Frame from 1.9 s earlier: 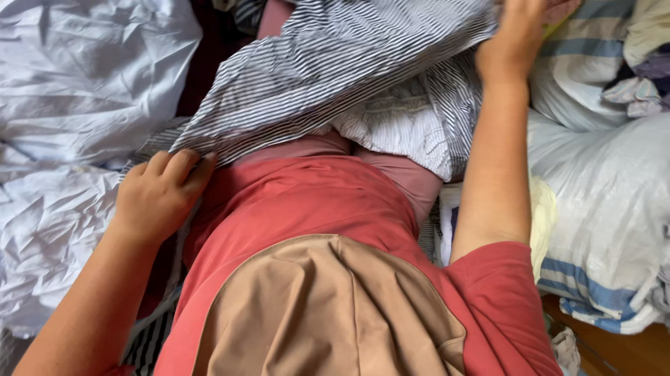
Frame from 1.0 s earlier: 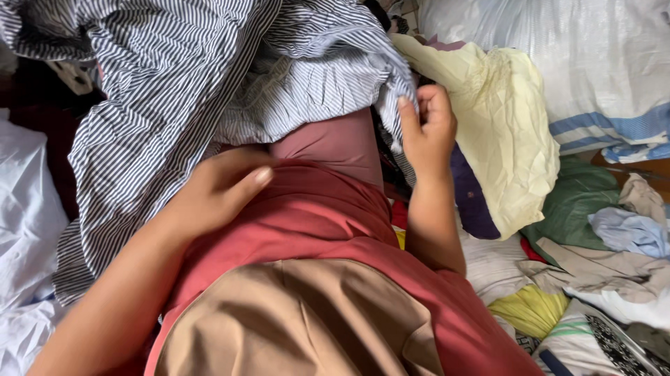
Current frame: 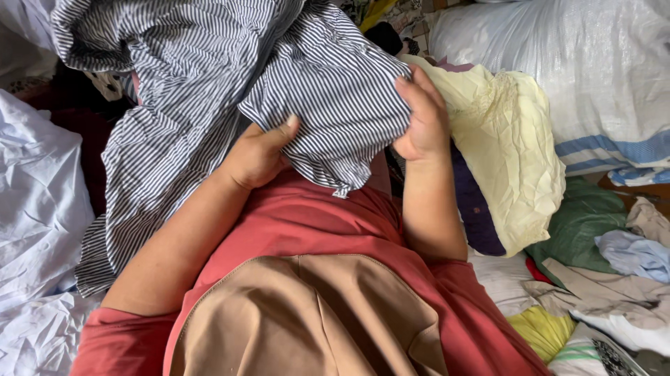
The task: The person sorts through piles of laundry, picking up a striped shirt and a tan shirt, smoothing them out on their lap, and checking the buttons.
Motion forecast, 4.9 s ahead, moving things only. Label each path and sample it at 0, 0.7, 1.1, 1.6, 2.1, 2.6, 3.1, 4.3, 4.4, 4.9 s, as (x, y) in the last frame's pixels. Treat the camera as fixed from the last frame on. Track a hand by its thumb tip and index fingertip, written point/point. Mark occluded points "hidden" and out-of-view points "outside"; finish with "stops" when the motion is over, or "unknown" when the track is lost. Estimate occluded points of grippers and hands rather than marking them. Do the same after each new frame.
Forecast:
navy and white striped shirt: (230, 89) (246, 99) (252, 90) (225, 102) (259, 69) (244, 84) (203, 89) (252, 59) stops
left hand: (294, 121)/(307, 105) (316, 173)/(322, 171) (142, 169)/(146, 158) (195, 187)/(195, 189) (327, 64)/(326, 73) (106, 62)/(115, 55) (12, 93)/(15, 96) (329, 71)/(332, 71) (334, 78)/(332, 72) (333, 72)/(336, 68)
right hand: (398, 82)/(392, 70) (385, 113)/(389, 100) (352, 92)/(359, 84) (354, 71)/(358, 66) (349, 79)/(348, 71) (352, 81)/(353, 75) (266, 95)/(293, 102) (347, 73)/(345, 65) (348, 68)/(347, 64) (341, 69)/(341, 61)

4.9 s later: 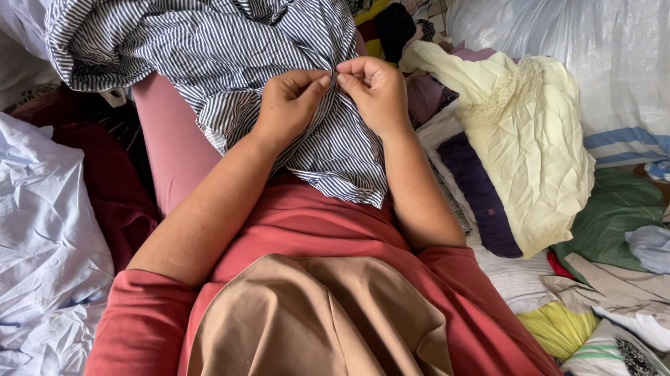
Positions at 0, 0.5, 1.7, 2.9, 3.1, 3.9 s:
navy and white striped shirt: (241, 68) (240, 66) (257, 65) (256, 67) (260, 69) (277, 75)
left hand: (329, 80)/(332, 74) (335, 84)/(338, 87) (349, 113)/(351, 99) (363, 109)/(358, 106) (351, 149)/(343, 125) (361, 136)/(364, 135)
right hand: (337, 76)/(337, 68) (340, 75)/(343, 57) (367, 94)/(368, 91) (362, 101)/(355, 106) (378, 122)/(373, 117) (371, 141)/(371, 138)

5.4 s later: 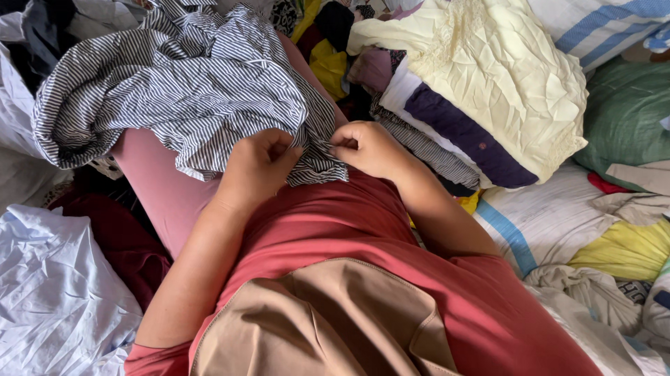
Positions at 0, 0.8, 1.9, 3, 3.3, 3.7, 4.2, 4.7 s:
left hand: (295, 152)/(291, 145) (311, 124)/(306, 117) (298, 117)/(289, 111) (301, 124)/(297, 120) (281, 112)/(295, 119) (305, 129)/(300, 122) (301, 122)/(298, 120) (275, 112)/(274, 112)
right hand: (333, 152)/(329, 146) (307, 115)/(310, 107) (295, 110)/(292, 100) (304, 118)/(315, 100) (308, 123)/(319, 106) (307, 123)/(312, 104) (308, 117)/(310, 105) (328, 136)/(330, 128)

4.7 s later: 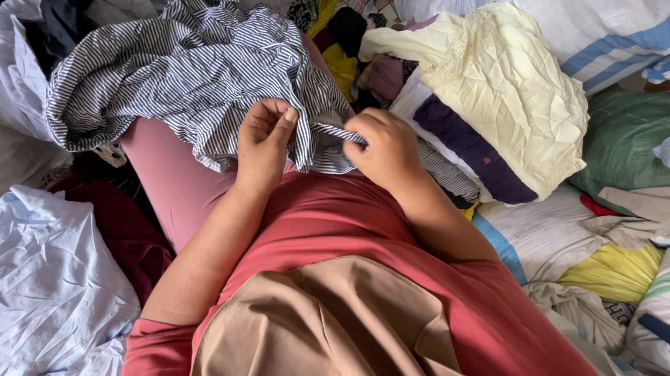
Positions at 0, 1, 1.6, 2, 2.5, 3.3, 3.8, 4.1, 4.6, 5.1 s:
navy and white striped shirt: (209, 81) (209, 83) (205, 68) (190, 70) (174, 32) (149, 62) (166, 68) (187, 110) (204, 120) (196, 113)
left hand: (294, 110)/(292, 111) (313, 155)/(292, 104) (191, 119)/(174, 76) (64, 99)/(45, 104) outside (68, 164)/(59, 153) (123, 165)/(120, 135) (148, 264)/(160, 235) (147, 167)/(133, 161) (103, 87)/(42, 88)
right hand: (343, 138)/(347, 131) (332, 140)/(326, 109) (329, 40)/(322, 15) (314, 21)/(330, 9) outside (323, 6)/outside (310, 44)/(304, 32) (398, 103)/(383, 96) (260, 55)/(255, 31) outside

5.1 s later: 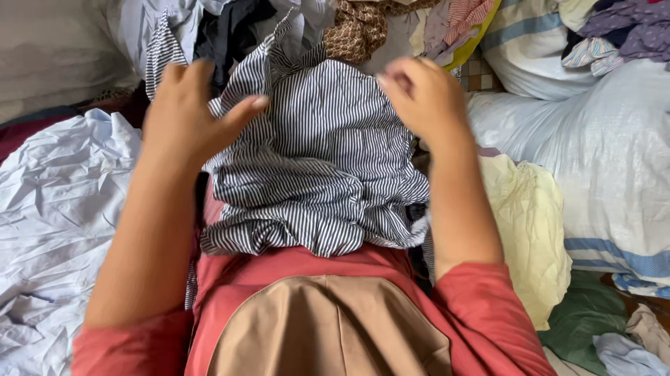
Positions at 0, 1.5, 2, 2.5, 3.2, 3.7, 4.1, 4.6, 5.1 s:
navy and white striped shirt: (314, 151) (306, 135) (324, 15) outside (290, 106) (287, 126) (283, 115) (300, 117) (291, 115)
left hand: (265, 99)/(208, 64) (247, 59)/(225, 40) unknown
right hand: (382, 79)/(386, 79) (385, 47)/(396, 45) outside (556, 20)/outside (358, 150)/(355, 151) (452, 119)/(449, 118) (387, 157)/(360, 137) (388, 156)/(364, 134) (394, 198)/(379, 137)

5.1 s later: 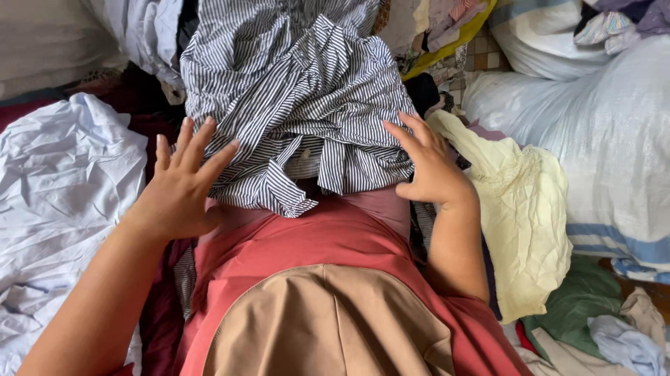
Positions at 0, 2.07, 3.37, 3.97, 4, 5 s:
navy and white striped shirt: (293, 99) (74, 293) (63, 235) stops
tan shirt: outside outside outside outside outside (369, 28)
left hand: (217, 212)/(235, 143) outside (241, 184)/(205, 129) (295, 102)/(276, 61) (295, 101)/(276, 61) (277, 163)/(290, 144)
right hand: (399, 187)/(384, 123) (115, 221)/(61, 190) (301, 52)/(298, 44) outside outside (294, 211)/(274, 166)

